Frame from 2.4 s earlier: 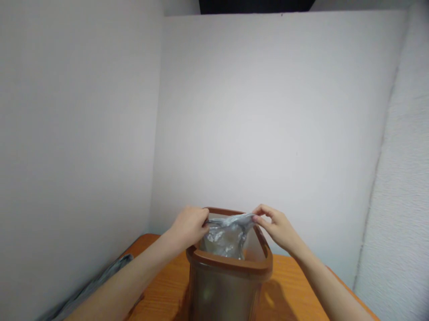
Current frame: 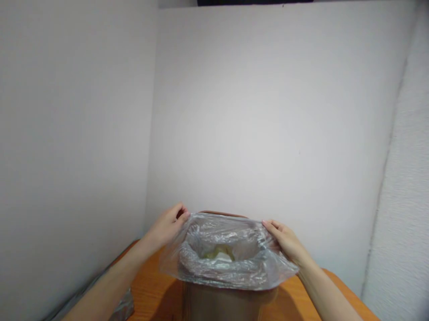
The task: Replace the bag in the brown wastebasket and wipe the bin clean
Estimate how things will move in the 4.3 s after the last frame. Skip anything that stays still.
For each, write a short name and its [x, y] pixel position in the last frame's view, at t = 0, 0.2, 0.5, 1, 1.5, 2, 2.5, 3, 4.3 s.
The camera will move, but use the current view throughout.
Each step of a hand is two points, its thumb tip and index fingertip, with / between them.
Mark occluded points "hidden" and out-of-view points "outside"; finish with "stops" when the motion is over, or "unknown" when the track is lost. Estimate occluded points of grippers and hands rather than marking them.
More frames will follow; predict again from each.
clear plastic bag of trash: [225, 254] [225, 245] [224, 244] [223, 242] [227, 246] [226, 258] [225, 258] [225, 259] [226, 242]
right hand: [261, 222]/[263, 231] [250, 215]/[253, 225] unknown

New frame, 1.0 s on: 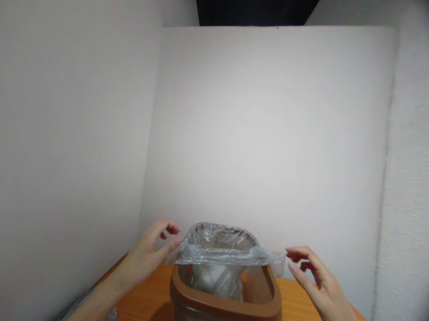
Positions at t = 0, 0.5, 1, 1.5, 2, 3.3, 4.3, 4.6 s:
clear plastic bag of trash: [221, 260] [225, 266] [224, 280] [223, 278] [223, 281] [224, 258] stops
left hand: [181, 237]/[178, 235] [173, 281]/[181, 279] outside/[182, 319] [148, 305]/[153, 311] [158, 305]/[161, 294] [198, 229]/[199, 236] [180, 220]/[180, 217] [185, 237]/[181, 248]
right hand: [290, 263]/[286, 253] [294, 303]/[289, 293] unknown

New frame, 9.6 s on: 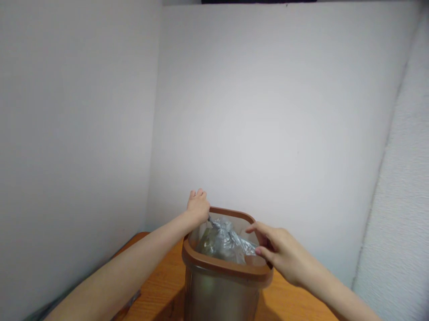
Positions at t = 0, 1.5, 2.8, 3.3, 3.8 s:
brown wastebasket: [226, 276] [226, 276] [226, 251] [223, 284] [225, 288]
clear plastic bag of trash: [225, 243] [347, 262] [332, 299] stops
left hand: [209, 209]/[207, 212] [194, 297]/[141, 282] [195, 226]/[192, 235] [190, 264]/[191, 264] [184, 300]/[187, 283]
right hand: [260, 251]/[245, 234] [346, 183]/[345, 175] [320, 299]/[318, 278] unknown

